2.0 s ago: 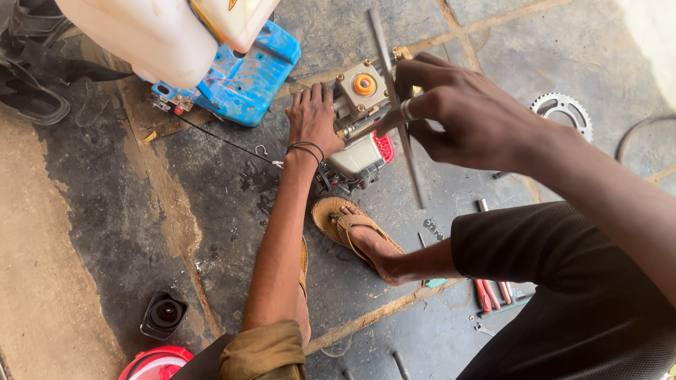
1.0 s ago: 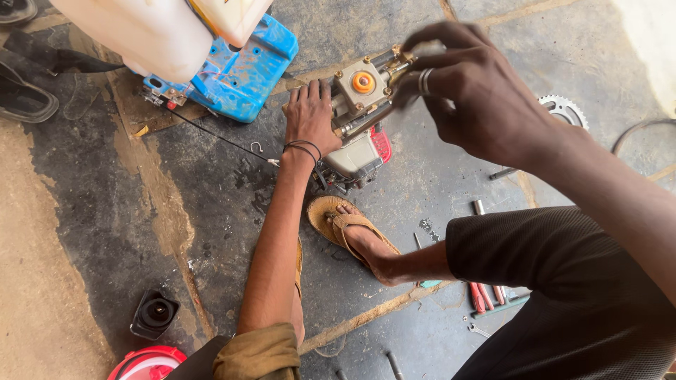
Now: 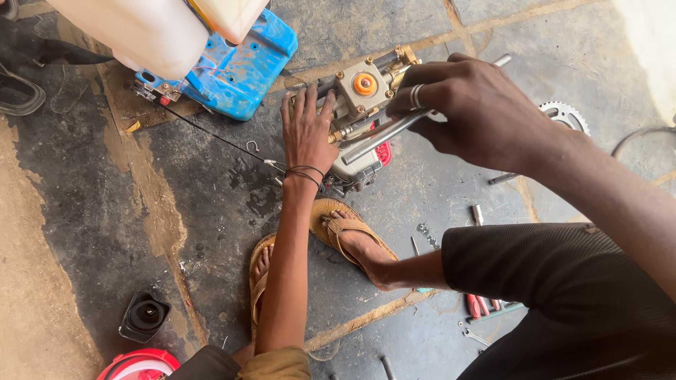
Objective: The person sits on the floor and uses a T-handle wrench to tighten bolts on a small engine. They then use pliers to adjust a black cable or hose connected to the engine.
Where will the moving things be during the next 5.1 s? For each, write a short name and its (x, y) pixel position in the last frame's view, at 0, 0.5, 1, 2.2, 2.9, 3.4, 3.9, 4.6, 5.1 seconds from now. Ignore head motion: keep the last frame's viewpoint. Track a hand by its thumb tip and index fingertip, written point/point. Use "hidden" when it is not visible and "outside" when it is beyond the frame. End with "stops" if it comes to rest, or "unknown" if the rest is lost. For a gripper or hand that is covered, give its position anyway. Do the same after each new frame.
steel T-handle wrench: (399, 122) (400, 95) (417, 91) (451, 68) (423, 66) (375, 179) (339, 149) (346, 140) outside
small brass bolt: hidden hidden hidden hidden (365, 176) (119, 255) hidden hidden (79, 325)
left hand: (332, 139)/(329, 91) (340, 148)/(302, 112) (350, 142)/(338, 139) (371, 138)/(363, 146) (379, 179)/(376, 176) (186, 208)/(189, 199) (124, 295)/(126, 294) (121, 294)/(119, 297) (284, 150)/(261, 95)
right hand: (405, 124)/(393, 114) (411, 95)/(410, 86) (414, 88)/(414, 85) (444, 61)/(447, 52) (415, 80)/(421, 64) (258, 281)/(256, 268) (268, 310)/(266, 299) (316, 181)/(314, 166) outside

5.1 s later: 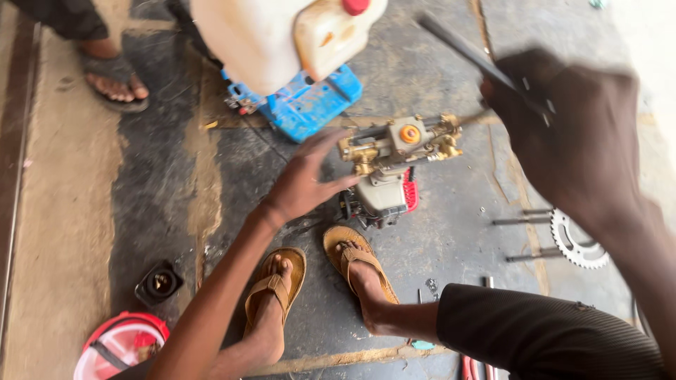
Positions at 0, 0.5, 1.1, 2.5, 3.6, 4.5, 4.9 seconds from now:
steel T-handle wrench: (486, 79) (443, 14) (367, 3) (367, 33) (357, 85) (432, 39) (422, 48)
small engine with brass pump: (393, 164) (399, 161) (394, 175) (386, 196) (385, 213) (377, 205) (394, 199)
left hand: (355, 182)/(350, 134) (399, 111)/(393, 114) (387, 123)/(381, 120) (370, 177)/(370, 141) (367, 182)/(366, 160) (380, 173)/(381, 131) (376, 173)/(379, 136)
right hand: (488, 84)/(493, 76) outside (385, 9)/(386, 15) (403, 45)/(400, 45) (379, 64)/(378, 63) (466, 33)/(421, 28) (478, 14)/(417, 51)

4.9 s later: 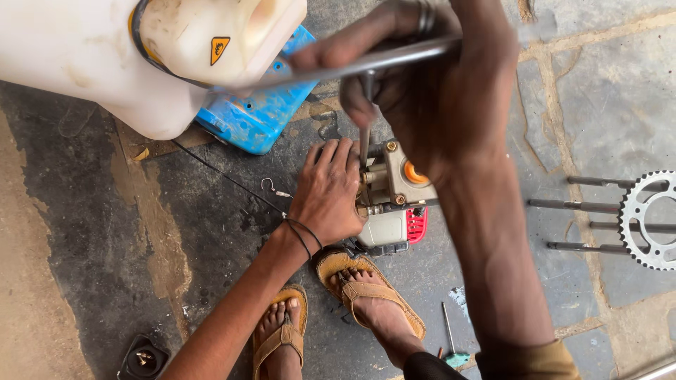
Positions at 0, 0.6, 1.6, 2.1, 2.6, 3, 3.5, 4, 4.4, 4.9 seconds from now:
steel T-handle wrench: (367, 74) (344, 93) (287, 121) (352, 68) (328, 83) (364, 117) (240, 102) (398, 139) (360, 84) (336, 101)
small engine with brass pump: (393, 201) (402, 194) (416, 175) (428, 178) (394, 193) (403, 190) (403, 209) (414, 190) (413, 180) (407, 181)
left hand: (355, 205)/(351, 153) (370, 211)/(354, 168) (374, 203)/(366, 169) (380, 200)/(352, 157) (379, 213)/(347, 156) (373, 216)/(352, 160) (388, 213)/(366, 165) (378, 205)/(362, 168) (378, 201)/(357, 158) (382, 207)/(351, 147)
right hand: outside/(358, 78) (335, 25)/(343, 60) (232, 120)/(306, 108) (384, 82)/(316, 66) (327, 3)/(311, 49) (298, 80)/(308, 68) (248, 71)/(291, 78) (356, 212)/(373, 161) (447, 5)/(311, 91) (303, 54)/(320, 70)

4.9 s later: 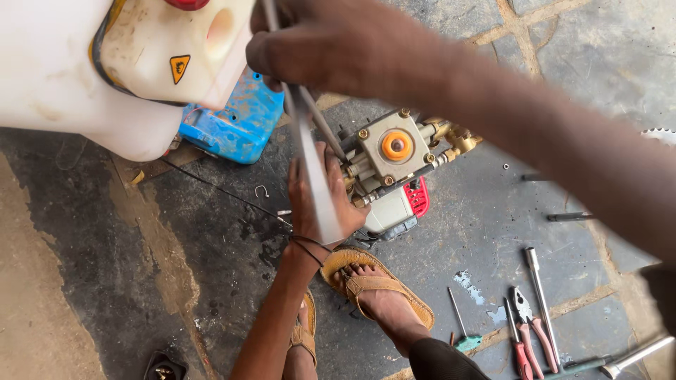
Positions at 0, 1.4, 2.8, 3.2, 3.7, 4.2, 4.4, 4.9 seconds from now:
steel T-handle wrench: (301, 106) (300, 54) (308, 72) (280, 68) (292, 75) (249, 72) (271, 60) (331, 156)
small engine with brass pump: (389, 174) (395, 157) (379, 154) (375, 164) (371, 161) (365, 168) (365, 171) (369, 185)
left hand: (368, 202)/(331, 148) (371, 184)/(339, 142) (362, 179)/(329, 129) (362, 177)/(327, 131) (355, 171)/(322, 129) (346, 165)/(319, 126) (342, 176)/(320, 139) (327, 200)/(317, 161)
right hand: (263, 64)/(282, 78) outside/(261, 83) (323, 54)/(272, 68) outside/(272, 68) (281, 62)/(299, 63) (277, 85)/(243, 61) (292, 84)/(283, 47) (282, 180)/(303, 140)

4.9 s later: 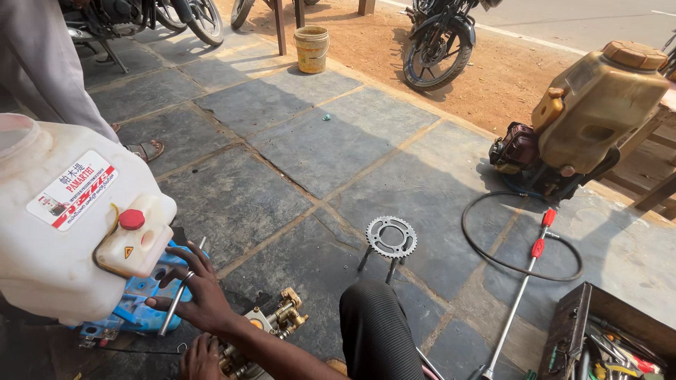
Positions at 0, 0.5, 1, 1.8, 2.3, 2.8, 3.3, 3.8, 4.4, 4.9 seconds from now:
steel T-handle wrench: (182, 290) (153, 328) (181, 337) (129, 341) (146, 331) outside (136, 336) (145, 325) (172, 303) (136, 341)
small engine with brass pump: (259, 338) (255, 371) (257, 366) (256, 366) (255, 366) (252, 367) (245, 356) (251, 363) (250, 357) (249, 351)
left hand: (225, 364)/(212, 333) outside/(209, 360) outside/(212, 364) outside/(206, 360) outside/(203, 365) outside/(198, 365) outside/(203, 363) outside/(203, 365) outside/(211, 361) (241, 370)/(201, 351)
right hand: (151, 308)/(165, 287) (164, 286)/(137, 342) (158, 328)/(163, 322) (129, 327)/(105, 328) (114, 324)/(140, 322) (110, 362)/(80, 372) (111, 340)/(95, 350) (123, 307)/(133, 317) (102, 350)/(68, 341) (128, 330)/(106, 361)

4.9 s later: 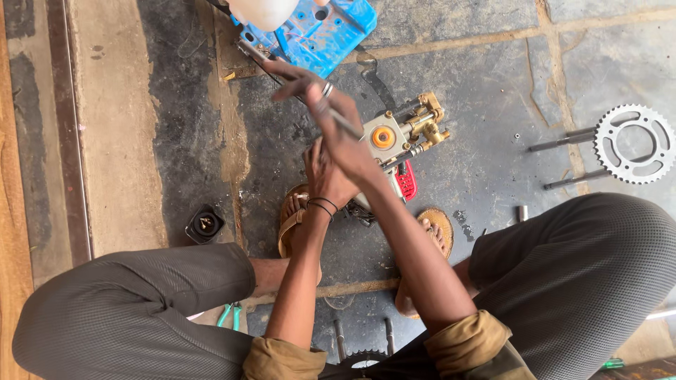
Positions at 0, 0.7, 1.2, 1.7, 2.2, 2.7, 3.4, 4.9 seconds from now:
steel T-handle wrench: (312, 102) (318, 112) (273, 92) (307, 89) (319, 90) (313, 99) (318, 84) (520, 94)
left hand: (368, 172)/(341, 133) (360, 181)/(337, 140) (367, 177)/(343, 139) (359, 181)/(338, 141) (362, 184)/(339, 139) (362, 183)/(339, 137) (364, 185)/(338, 138) (345, 164)/(348, 155)
right hand: (312, 87)/(277, 105) (297, 81)/(300, 64) (248, 81)/(269, 72) (288, 85)/(268, 56) (299, 32)/(300, 81) (312, 55)/(298, 88) (307, 55)/(290, 59) (556, 26)/(531, 100)

